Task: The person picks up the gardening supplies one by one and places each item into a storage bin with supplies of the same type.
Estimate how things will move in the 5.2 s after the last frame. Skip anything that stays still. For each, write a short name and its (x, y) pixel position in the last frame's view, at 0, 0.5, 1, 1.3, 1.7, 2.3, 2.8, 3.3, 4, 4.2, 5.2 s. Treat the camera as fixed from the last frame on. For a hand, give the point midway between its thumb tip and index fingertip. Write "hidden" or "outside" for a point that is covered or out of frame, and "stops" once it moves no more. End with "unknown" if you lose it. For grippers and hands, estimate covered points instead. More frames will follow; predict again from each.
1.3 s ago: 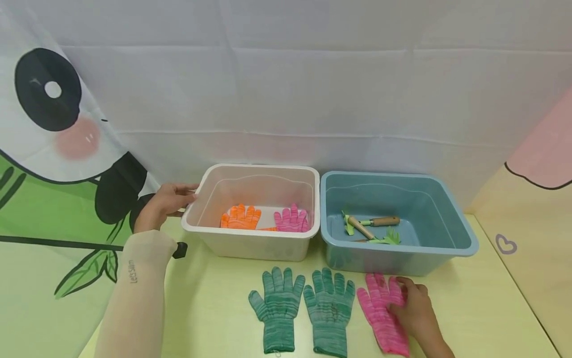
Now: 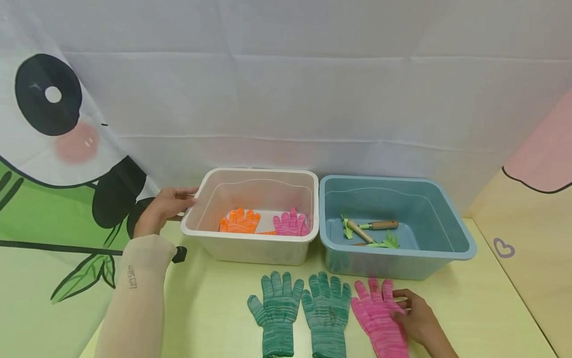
pink knit glove: (381, 317) (378, 313) (375, 311) (373, 309) (370, 307) (367, 304) (364, 304) (358, 302) (347, 294) (344, 293) (326, 283)
right hand: (383, 303) (378, 295) (378, 291) (376, 290) (375, 286) (371, 285) (369, 284) (364, 278) (353, 271) (349, 270) (330, 259)

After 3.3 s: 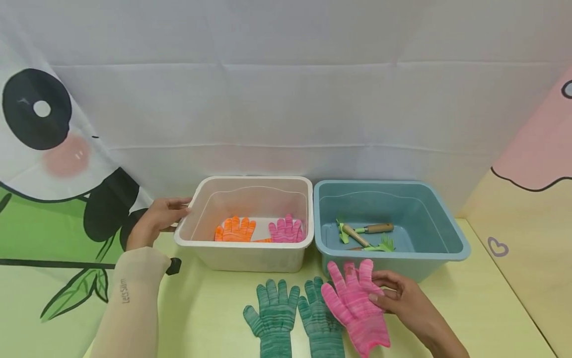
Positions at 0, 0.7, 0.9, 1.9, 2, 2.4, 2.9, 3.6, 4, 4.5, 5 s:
pink knit glove: (356, 306) (345, 299) (341, 298) (323, 288) (322, 287) (317, 278) (304, 258) (290, 236) (283, 227) (282, 220) (280, 214)
right hand: (361, 282) (350, 275) (346, 274) (326, 264) (325, 264) (321, 256) (311, 238) (297, 219) (290, 212) (287, 205) (283, 199)

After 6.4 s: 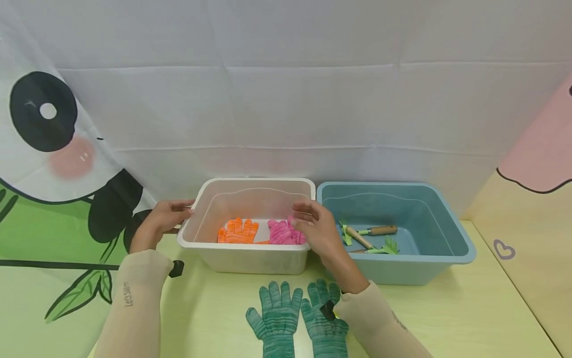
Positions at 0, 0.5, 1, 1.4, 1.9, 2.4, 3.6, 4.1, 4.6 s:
right hand: (285, 213) (299, 229) (307, 244) (303, 264) (305, 282) (312, 282) (326, 289) (334, 295) (337, 296)

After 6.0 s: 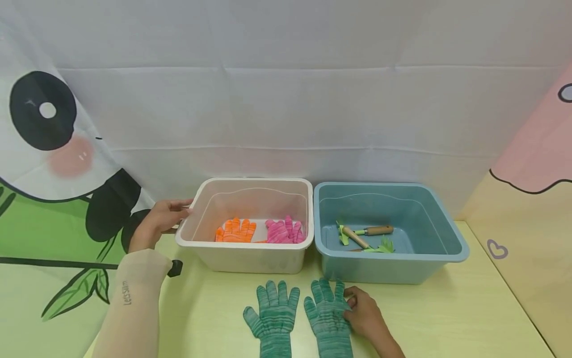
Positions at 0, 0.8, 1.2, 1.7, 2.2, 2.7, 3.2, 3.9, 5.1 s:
green knit glove with dark marks: (330, 319) (324, 320) (324, 320) (324, 314) (312, 307) (303, 296) (300, 284) (298, 280) (289, 246)
right hand: (335, 302) (329, 302) (329, 301) (321, 297) (308, 290) (301, 280) (299, 269) (296, 265) (291, 234)

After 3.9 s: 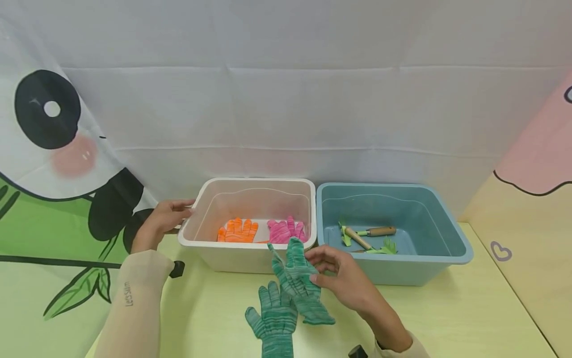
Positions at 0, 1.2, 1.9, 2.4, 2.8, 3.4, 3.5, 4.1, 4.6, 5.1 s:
green knit glove with dark marks: (300, 280) (291, 247) (288, 235) (285, 233) (285, 236) (282, 234) (282, 233) (284, 227) (288, 216) (290, 204)
right hand: (299, 265) (293, 234) (291, 223) (288, 220) (288, 222) (285, 218) (285, 217) (287, 210) (292, 197) (292, 189)

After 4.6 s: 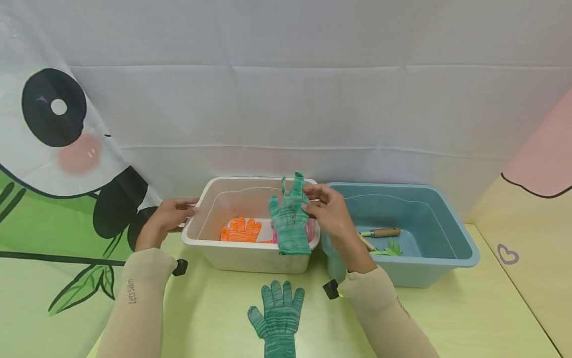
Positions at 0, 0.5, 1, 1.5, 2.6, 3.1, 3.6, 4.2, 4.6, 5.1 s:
green knit glove with dark marks: (290, 216) (293, 204) (282, 232) stops
right hand: (295, 197) (295, 189) (293, 191) (304, 201) (340, 218) (349, 224) (349, 238) (336, 266) (325, 278) (314, 284)

